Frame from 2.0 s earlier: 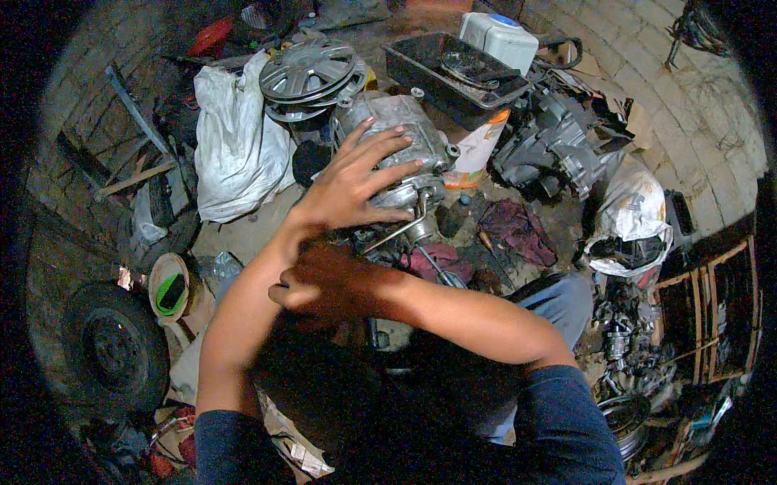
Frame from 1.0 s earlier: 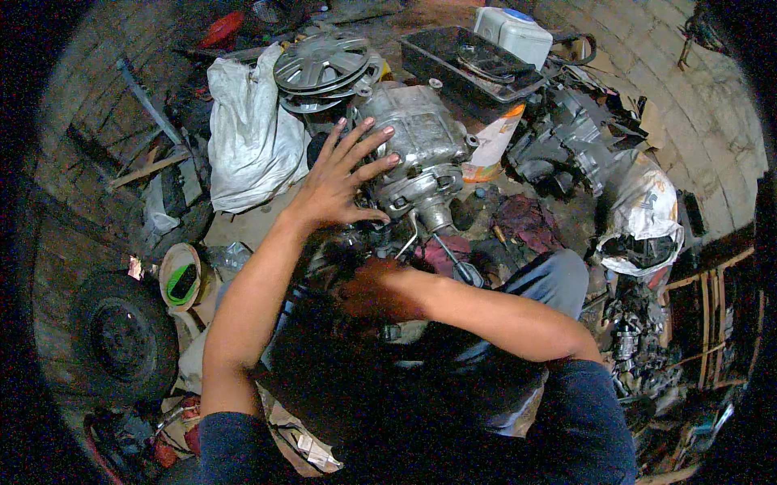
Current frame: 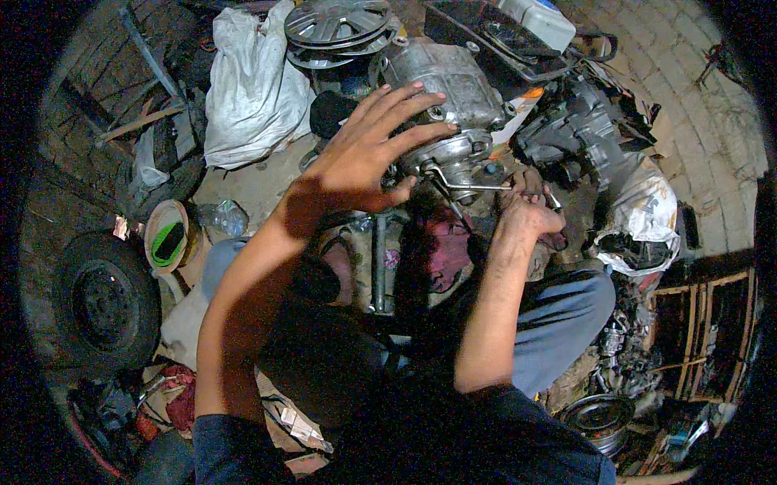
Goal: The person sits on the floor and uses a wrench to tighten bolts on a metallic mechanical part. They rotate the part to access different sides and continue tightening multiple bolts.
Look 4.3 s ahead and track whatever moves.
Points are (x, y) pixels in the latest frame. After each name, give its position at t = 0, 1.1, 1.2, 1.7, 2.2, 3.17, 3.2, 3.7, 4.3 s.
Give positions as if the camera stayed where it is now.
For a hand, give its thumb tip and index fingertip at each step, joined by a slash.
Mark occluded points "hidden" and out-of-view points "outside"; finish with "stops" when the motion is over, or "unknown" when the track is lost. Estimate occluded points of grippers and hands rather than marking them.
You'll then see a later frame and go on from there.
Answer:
offset ring wrench: (488, 188) (392, 226) (387, 233) (401, 267) (434, 241) (518, 172) (517, 171) (515, 180) (529, 172)
left hand: (414, 175)/(455, 126) (444, 136)/(462, 98) (450, 135)/(466, 97) (443, 135)/(465, 103) (411, 124)/(433, 100) (441, 176)/(378, 115) (443, 177)/(376, 113) (442, 170)/(379, 110) (443, 172)/(387, 111)
right hand: (564, 197)/(548, 191) (351, 292)/(350, 286) (351, 286)/(351, 282) (361, 321)/(346, 312) (610, 195)/(614, 171) (596, 153)/(574, 155) (595, 152)/(573, 155) (576, 170)/(560, 170) (592, 163)/(576, 161)

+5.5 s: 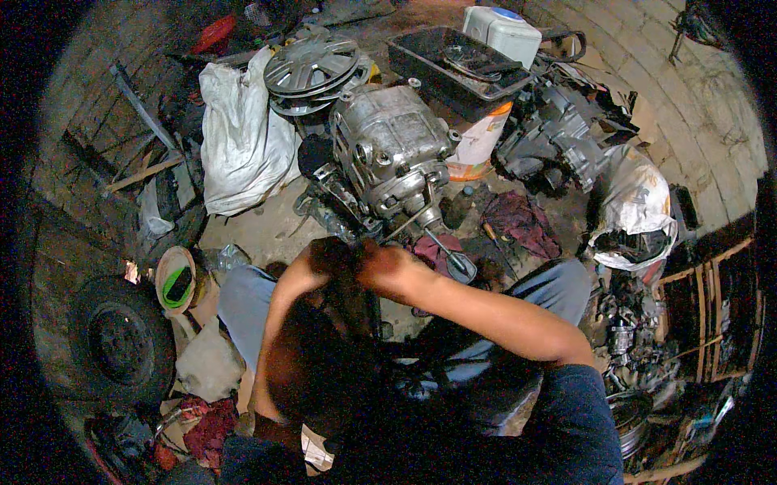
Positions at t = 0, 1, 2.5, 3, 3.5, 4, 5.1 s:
offset ring wrench: (391, 236) (407, 266) (439, 223) (484, 198) (510, 168) (442, 223) (465, 217)
left hand: (347, 268)/(352, 253) (379, 275)/(389, 274) (385, 138)/(402, 131) stops
right hand: (372, 280)/(364, 277) (462, 180)/(454, 179) (436, 224)/(436, 220) (474, 209)/(464, 191) (449, 251)/(438, 235) (440, 228)/(442, 217) (458, 227)/(448, 208)

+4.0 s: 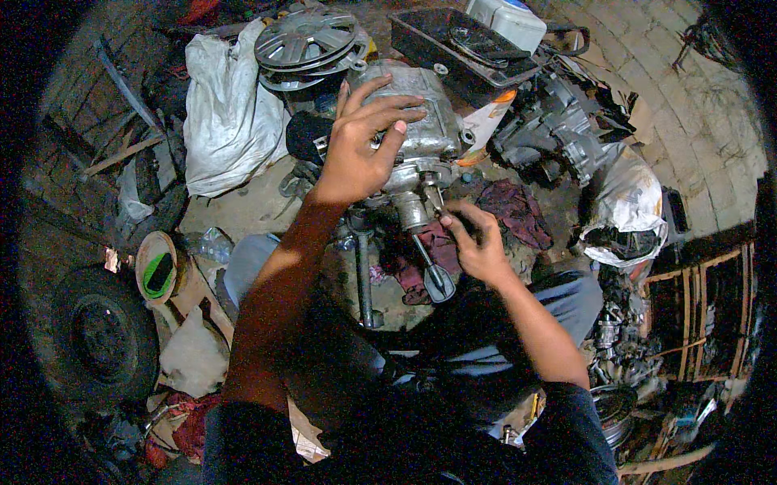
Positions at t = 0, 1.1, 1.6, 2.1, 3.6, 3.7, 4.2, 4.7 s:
offset ring wrench: (447, 215) (478, 213) (449, 214) (510, 168) (484, 164) (480, 159) (528, 174) (521, 146)
left hand: (404, 123)/(422, 116) (401, 123)/(418, 114) (401, 123)/(417, 116) (408, 121)/(423, 113) (437, 197)/(430, 184) (436, 193)/(430, 185) (432, 189)/(433, 139) (429, 190)/(424, 131)
right hand: (445, 220)/(447, 209) (470, 223)/(461, 203) (445, 212)/(444, 204) (500, 179)/(491, 165) (500, 182)/(510, 180) (493, 179)/(482, 182) (539, 167)/(539, 158) (522, 143)/(530, 132)

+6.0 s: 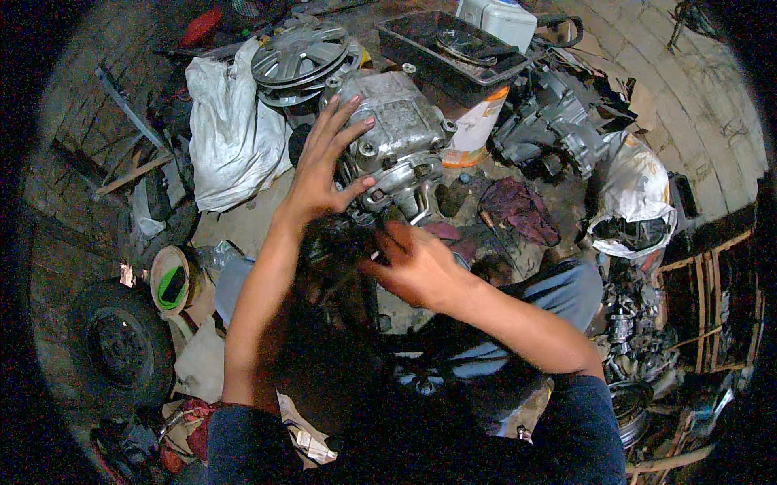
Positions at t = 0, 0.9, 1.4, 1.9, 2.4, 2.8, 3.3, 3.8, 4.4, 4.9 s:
offset ring wrench: (382, 249) (491, 164) (486, 177) (496, 149) (376, 238) (489, 176) (499, 165) (486, 172) (379, 223) (406, 227)
left hand: (378, 177)/(372, 120) (362, 168)/(358, 120) (338, 166)/(349, 123) (386, 189)/(359, 120) (385, 188)/(360, 122) (395, 200)/(360, 121) (406, 199)/(360, 123) (396, 192)/(351, 122) (396, 183)/(349, 120) (405, 196)/(359, 125)
right hand: (382, 272)/(369, 259) (515, 136)/(510, 143) (501, 157)/(497, 158) (507, 122)/(511, 120) (369, 271)/(360, 256) (478, 175)/(472, 173) (527, 135)/(515, 145) (510, 157)/(505, 161) (404, 220)/(403, 203) (381, 265)/(375, 255)

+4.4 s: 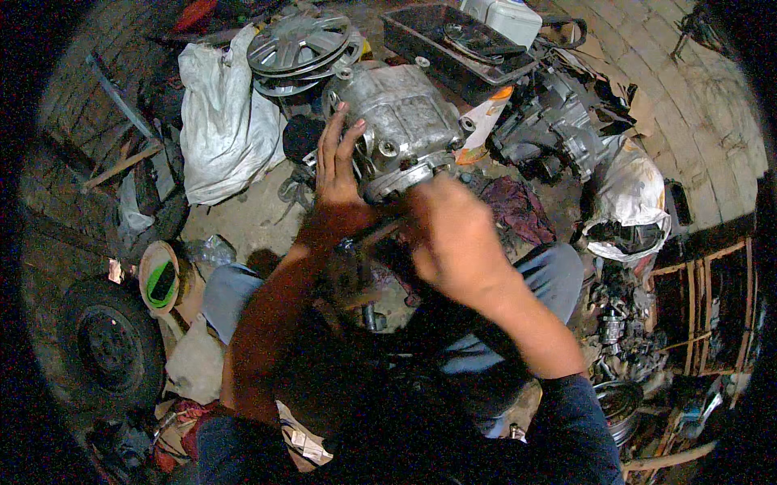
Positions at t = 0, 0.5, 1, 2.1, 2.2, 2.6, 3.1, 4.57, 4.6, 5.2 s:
offset ring wrench: (395, 226) (420, 229) (419, 238) (526, 189) (522, 187) (520, 168) (418, 224) (505, 184) stops
left hand: (409, 183)/(365, 114) (418, 197)/(378, 120) (418, 194)/(374, 119) (418, 194)/(375, 120) (418, 196)/(375, 120) (379, 164)/(374, 123) (378, 163)/(379, 121) (383, 173)/(371, 122) (384, 174)/(371, 122) (387, 178)/(372, 121)
right hand: (422, 223)/(421, 205) (392, 268)/(385, 257) (393, 294)/(390, 280) (553, 173)/(539, 180) (550, 167)/(535, 176) (545, 146)/(539, 153) (385, 270)/(372, 257) (537, 168)/(532, 169) stops

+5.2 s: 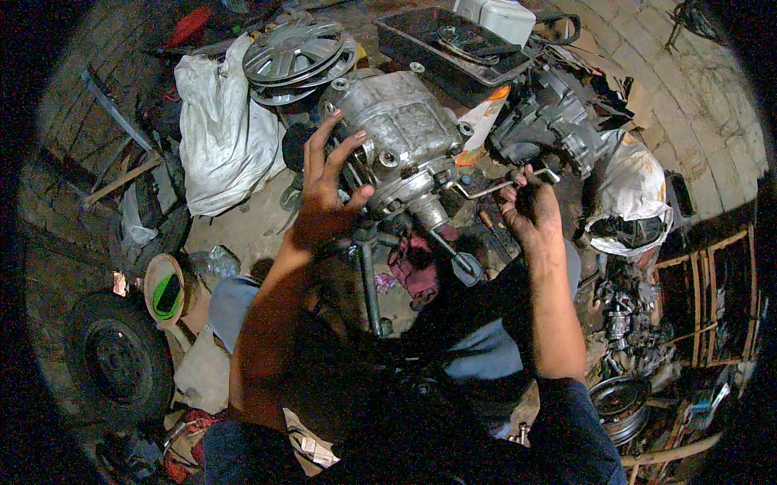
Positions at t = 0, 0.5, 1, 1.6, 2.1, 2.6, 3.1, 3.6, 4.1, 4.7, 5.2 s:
offset ring wrench: (499, 186) (495, 186) (513, 162) (418, 240) (471, 250) (519, 191) (501, 205) (497, 204) (498, 210) (499, 183) hidden
left hand: (378, 188)/(360, 132) (409, 203)/(379, 142) (410, 201)/(381, 146) (402, 216)/(375, 149) (399, 209)/(368, 155) (409, 173)/(424, 146) (394, 176)/(411, 149) (395, 175)/(410, 148) (420, 201)/(410, 148) (426, 193)/(419, 144) (418, 190)/(411, 147)
right hand: (527, 165)/(522, 170) (523, 164)/(517, 170) (525, 141)/(523, 141) (389, 298)/(394, 289) (490, 238)/(491, 225) (573, 173)/(557, 178) (558, 187)/(541, 195) (547, 192)/(535, 193) (554, 204)/(542, 203) (540, 157)/(529, 162) (404, 252)/(388, 219)

